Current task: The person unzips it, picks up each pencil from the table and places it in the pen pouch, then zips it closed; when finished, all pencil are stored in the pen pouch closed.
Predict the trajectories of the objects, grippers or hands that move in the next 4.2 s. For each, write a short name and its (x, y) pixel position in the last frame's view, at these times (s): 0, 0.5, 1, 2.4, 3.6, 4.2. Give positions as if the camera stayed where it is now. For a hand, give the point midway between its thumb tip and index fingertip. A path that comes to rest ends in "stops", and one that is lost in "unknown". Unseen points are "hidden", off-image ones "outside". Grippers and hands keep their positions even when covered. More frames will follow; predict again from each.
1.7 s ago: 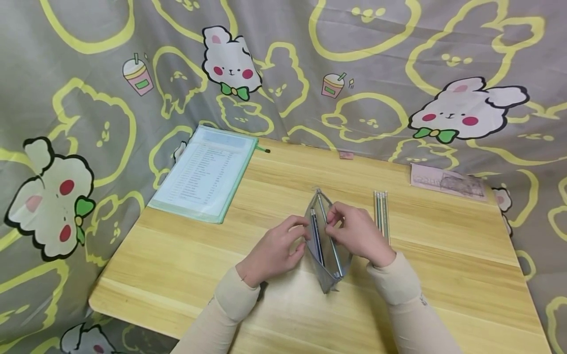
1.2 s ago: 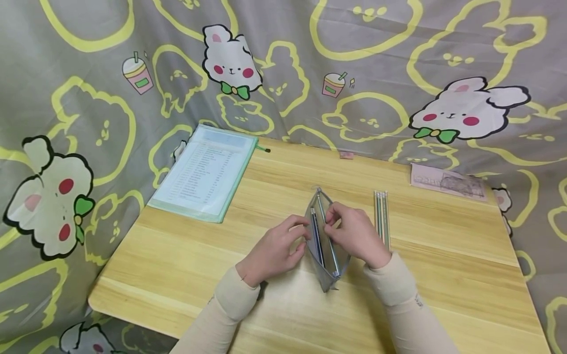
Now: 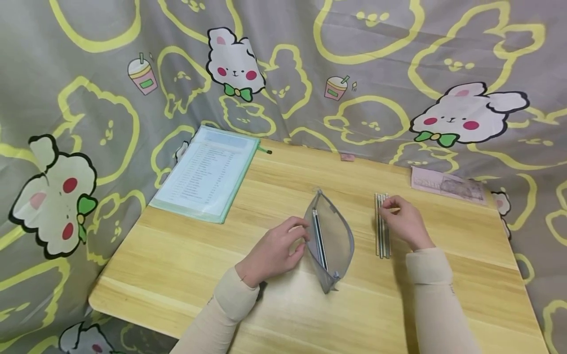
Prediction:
yellow pencil: (389, 234) (389, 234) (385, 227) (349, 241) (330, 237) (321, 240)
right hand: (383, 209) (393, 218) (388, 221) (350, 238) (329, 232) (335, 228)

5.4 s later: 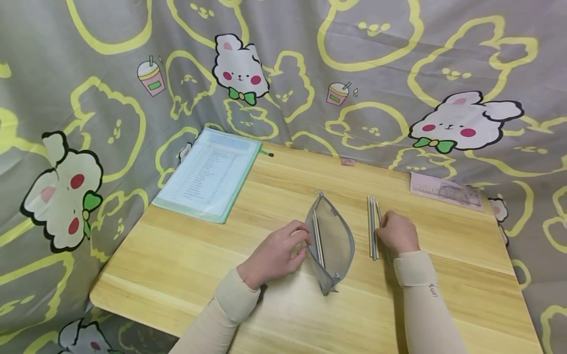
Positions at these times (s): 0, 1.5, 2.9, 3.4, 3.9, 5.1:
light blue pencil: (380, 221) (334, 238) (324, 241) (324, 241) (324, 241) hidden
orange-yellow pencil: hidden (373, 213) (373, 213) (373, 213) (380, 225) (343, 241)
right hand: (384, 232) (334, 234) (334, 235) (390, 217) (379, 228) (341, 237)

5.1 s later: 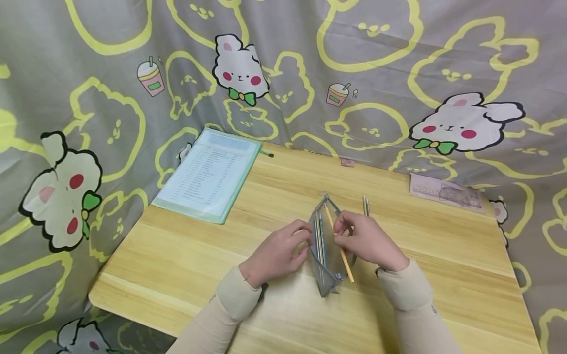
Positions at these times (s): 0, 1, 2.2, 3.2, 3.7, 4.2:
orange-yellow pencil: (339, 243) (332, 239) (323, 244) (323, 244) hidden hidden
light blue pencil: (367, 207) (367, 207) (367, 207) (357, 236) (337, 242) (331, 239)
right hand: (340, 239) (333, 234) (379, 217) (356, 232) (334, 239) (329, 235)

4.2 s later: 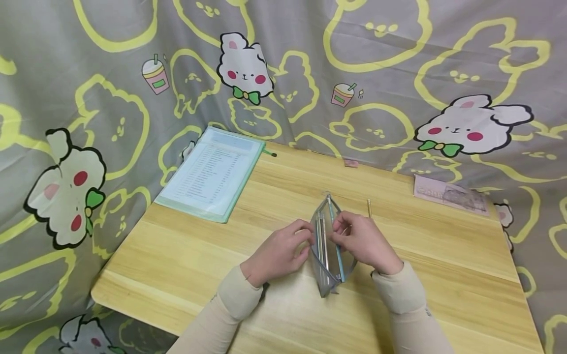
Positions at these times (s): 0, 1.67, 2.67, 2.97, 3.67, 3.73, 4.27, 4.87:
light blue pencil: (337, 241) (322, 243) hidden hidden hidden hidden hidden hidden
yellow pencil: (369, 209) (369, 209) (360, 225) (341, 242) (330, 246) stops

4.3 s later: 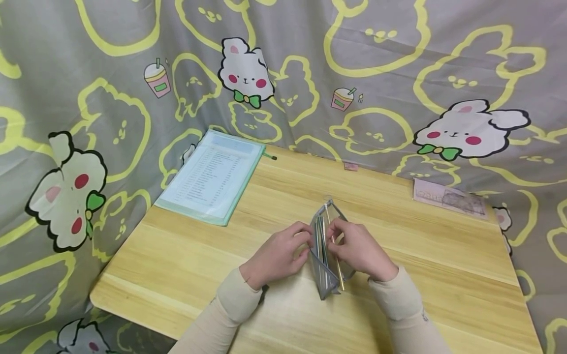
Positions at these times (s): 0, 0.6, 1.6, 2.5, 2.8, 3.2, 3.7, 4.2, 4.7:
yellow pencil: (335, 246) (334, 246) (346, 252) (339, 247) (333, 244) (328, 249) (322, 247) (322, 247) hidden
right hand: (330, 245) (327, 244) (335, 245) (330, 238) (327, 235) (322, 239) (336, 222) (326, 204) (372, 222)

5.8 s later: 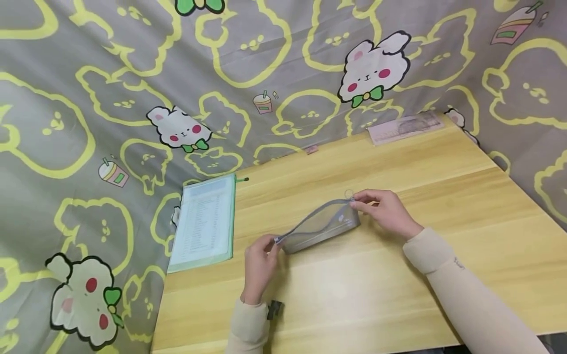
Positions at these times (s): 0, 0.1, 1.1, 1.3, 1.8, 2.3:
gray mesh pen pouch: (319, 226) (319, 227) (337, 226) (332, 225) (327, 227) (336, 214)
left hand: (282, 243) (281, 243) (359, 203) (354, 206) (341, 211) (289, 228)
right hand: (354, 203) (355, 203) (362, 208) (360, 206) (357, 208) (382, 194)

